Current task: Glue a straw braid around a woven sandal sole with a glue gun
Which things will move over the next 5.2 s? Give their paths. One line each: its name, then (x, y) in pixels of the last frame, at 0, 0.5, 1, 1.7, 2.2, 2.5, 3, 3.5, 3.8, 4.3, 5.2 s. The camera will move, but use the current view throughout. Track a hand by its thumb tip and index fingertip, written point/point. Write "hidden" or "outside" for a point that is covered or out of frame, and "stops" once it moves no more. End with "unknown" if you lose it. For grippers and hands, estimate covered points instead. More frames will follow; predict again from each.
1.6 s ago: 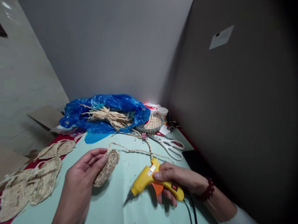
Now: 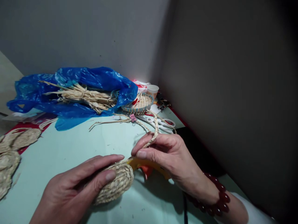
woven straw sandal sole: (115, 183) (112, 178) (108, 175) (106, 174) (105, 172) (104, 173) (103, 173) (103, 174) (102, 175) (101, 176) (101, 178)
straw braid: (156, 132) (156, 132) (158, 136) (160, 141) (162, 149) (164, 160) (170, 175) (171, 179) (172, 179) (179, 190) (164, 173)
left hand: (117, 166)/(116, 159) (115, 162)/(112, 155) (113, 160)/(107, 152) (110, 156)/(107, 150) (110, 155)/(108, 149) (110, 157)/(108, 149) (111, 155)/(109, 147) (113, 154)/(109, 147) (112, 156)/(109, 147) (113, 160)/(108, 148) (109, 158)/(109, 147)
right hand: (134, 153)/(135, 157) (132, 152)/(133, 158) (130, 155)/(129, 158) (132, 159)/(129, 161) (135, 163)/(125, 173) (138, 169)/(117, 177) (133, 179)/(115, 176) (128, 180)/(114, 175) (127, 180)/(113, 177) (124, 185)/(113, 182) (125, 181)/(107, 175)

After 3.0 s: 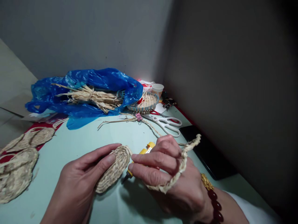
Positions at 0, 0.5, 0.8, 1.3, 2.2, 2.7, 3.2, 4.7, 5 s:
woven straw sandal sole: (114, 169) (114, 169) (113, 170) (113, 171) (113, 172) (120, 176) (123, 183) (140, 181) (140, 180)
straw braid: (180, 172) (180, 176) (182, 176) (189, 188) (173, 171) (157, 141) (153, 145) (160, 135) (159, 134)
left hand: (121, 151)/(118, 145) (123, 151)/(118, 145) (122, 152)/(118, 144) (124, 156)/(117, 145) (120, 154)/(118, 144) (122, 151)/(119, 144) (126, 152)/(122, 152) (119, 154)/(115, 161) (119, 150)/(115, 172)
right hand: (143, 173)/(127, 170) (140, 174)/(125, 169) (138, 174)/(125, 171) (136, 179)/(125, 176) (136, 175)/(120, 168) (128, 162)/(127, 153) (124, 170)/(124, 164) (135, 166)/(137, 156) (136, 162)/(137, 156)

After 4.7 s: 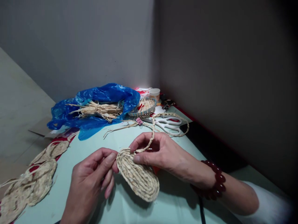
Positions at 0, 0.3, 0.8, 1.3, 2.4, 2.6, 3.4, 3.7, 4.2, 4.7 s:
woven straw sandal sole: (138, 175) (138, 175) (139, 173) (138, 171) (129, 168) (129, 170) (128, 171) (126, 172) (129, 163) (135, 176)
straw braid: (153, 132) (152, 132) (150, 132) (151, 129) (130, 134) (130, 134) (123, 135) (122, 134) (126, 127) (139, 134)
left hand: (119, 153)/(117, 161) (119, 151)/(118, 171) (116, 148)/(107, 165) (123, 153)/(119, 154) (128, 156)/(127, 155) (127, 158)/(125, 161) (123, 152)/(123, 150) (122, 148)/(119, 142) (127, 150)/(131, 146) (136, 161)/(137, 164)
right hand: (130, 160)/(132, 153) (131, 158)/(132, 153) (132, 159)/(133, 154) (132, 158)/(133, 151) (124, 172)/(130, 157) (123, 178)/(138, 174) (121, 173)/(137, 177) (119, 176)/(132, 178) (122, 166)/(129, 164) (125, 156)/(133, 157)

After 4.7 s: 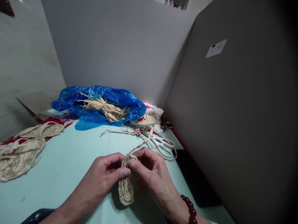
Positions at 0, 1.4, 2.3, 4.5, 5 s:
woven straw sandal sole: (129, 180) (142, 163) (146, 163) (140, 148) (140, 145)
straw braid: (142, 144) (161, 129) (157, 132) (154, 123) (156, 119)
left hand: (133, 168)/(132, 170) (122, 156)/(123, 155) unknown
right hand: (127, 159)/(131, 162) (147, 143)/(149, 152) (148, 142)/(153, 154) (144, 131)/(143, 137) (143, 130)/(140, 127)

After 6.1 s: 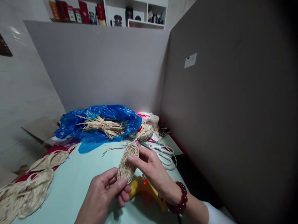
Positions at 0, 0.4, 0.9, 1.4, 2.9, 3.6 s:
woven straw sandal sole: (128, 164) (126, 162) (126, 160) (127, 166) (123, 198) (114, 194)
straw braid: (141, 133) (141, 133) (141, 133) (141, 133) (128, 168) (124, 171)
left hand: (132, 174)/(129, 184) (130, 174)/(130, 180) (124, 171)/(122, 172) unknown
right hand: (127, 156)/(131, 163) (125, 161)/(127, 167) (124, 173)/(129, 178) (127, 183)/(127, 183) (135, 166)/(129, 171) (130, 173)/(123, 173)

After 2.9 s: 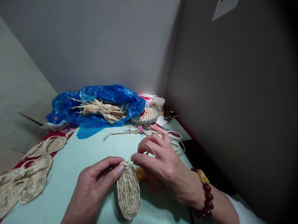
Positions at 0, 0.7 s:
woven straw sandal sole: (128, 190) (117, 187)
right hand: (141, 157)/(134, 162) (135, 165)/(126, 164)

